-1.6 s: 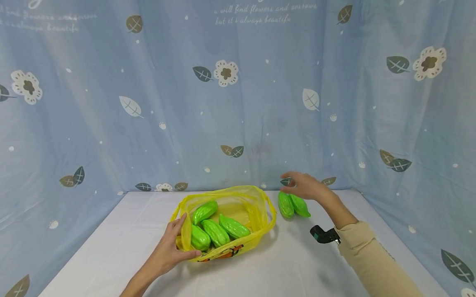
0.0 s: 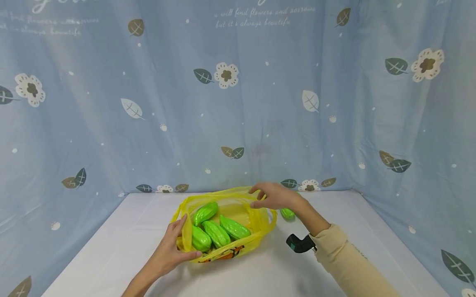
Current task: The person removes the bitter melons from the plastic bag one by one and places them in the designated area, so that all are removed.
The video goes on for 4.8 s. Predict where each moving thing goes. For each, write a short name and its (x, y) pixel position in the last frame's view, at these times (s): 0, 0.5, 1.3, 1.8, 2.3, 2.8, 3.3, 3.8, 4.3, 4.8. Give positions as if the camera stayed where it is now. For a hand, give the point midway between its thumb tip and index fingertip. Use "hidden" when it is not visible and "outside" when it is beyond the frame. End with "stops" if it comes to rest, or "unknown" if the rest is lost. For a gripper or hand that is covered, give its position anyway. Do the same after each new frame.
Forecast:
right hand: (248, 201) (240, 209) (234, 220) (232, 223) (232, 225) (229, 229) stops

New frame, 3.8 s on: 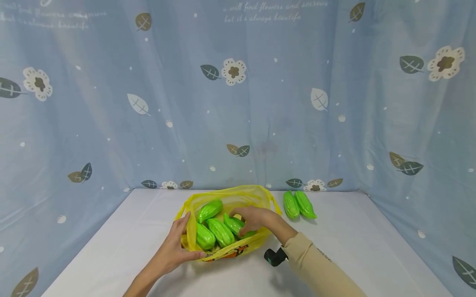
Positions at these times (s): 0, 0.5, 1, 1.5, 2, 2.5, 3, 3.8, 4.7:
green bitter melon: (237, 226) (237, 226) (237, 224) (239, 222) (241, 218) (248, 212) (261, 204) (282, 197) (305, 195)
right hand: (232, 229) (232, 229) (233, 227) (233, 224) (236, 219) (243, 211) (256, 204) (279, 195) (302, 192)

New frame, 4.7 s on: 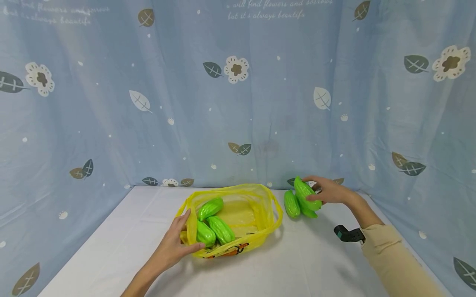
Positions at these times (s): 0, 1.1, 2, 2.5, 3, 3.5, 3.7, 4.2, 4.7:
green bitter melon: (306, 194) (319, 201) (319, 205) stops
right hand: (304, 191) (317, 198) (318, 203) (318, 203) (318, 202) (320, 201) (319, 200) (313, 194) (299, 185)

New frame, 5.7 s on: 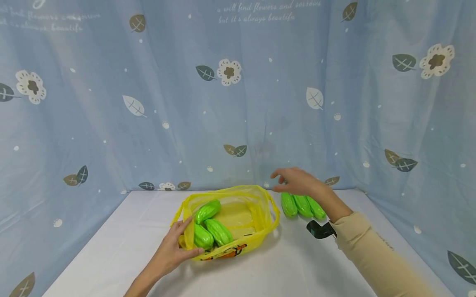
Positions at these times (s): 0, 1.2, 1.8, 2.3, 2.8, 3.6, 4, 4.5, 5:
right hand: (270, 186) (239, 202) (236, 204) (228, 207) (221, 216) (214, 224) (212, 227) stops

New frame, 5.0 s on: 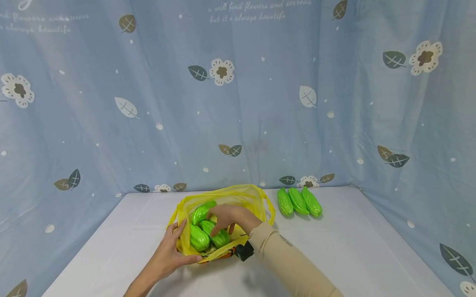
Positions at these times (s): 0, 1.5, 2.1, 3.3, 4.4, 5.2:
green bitter melon: (216, 234) (218, 231) (226, 221) (264, 211) (291, 219) (297, 228)
right hand: (206, 230) (210, 227) (217, 218) (259, 205) (287, 212) (293, 221)

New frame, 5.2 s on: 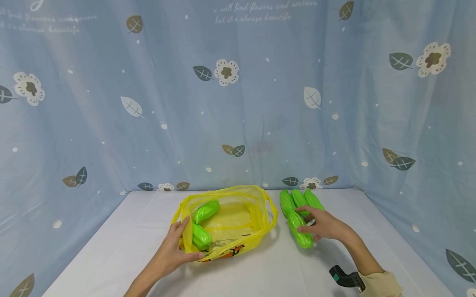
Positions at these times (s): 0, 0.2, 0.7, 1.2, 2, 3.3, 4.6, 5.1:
right hand: (295, 222) (296, 224) (297, 226) (297, 226) (297, 225) (295, 225) (254, 198) (240, 202)

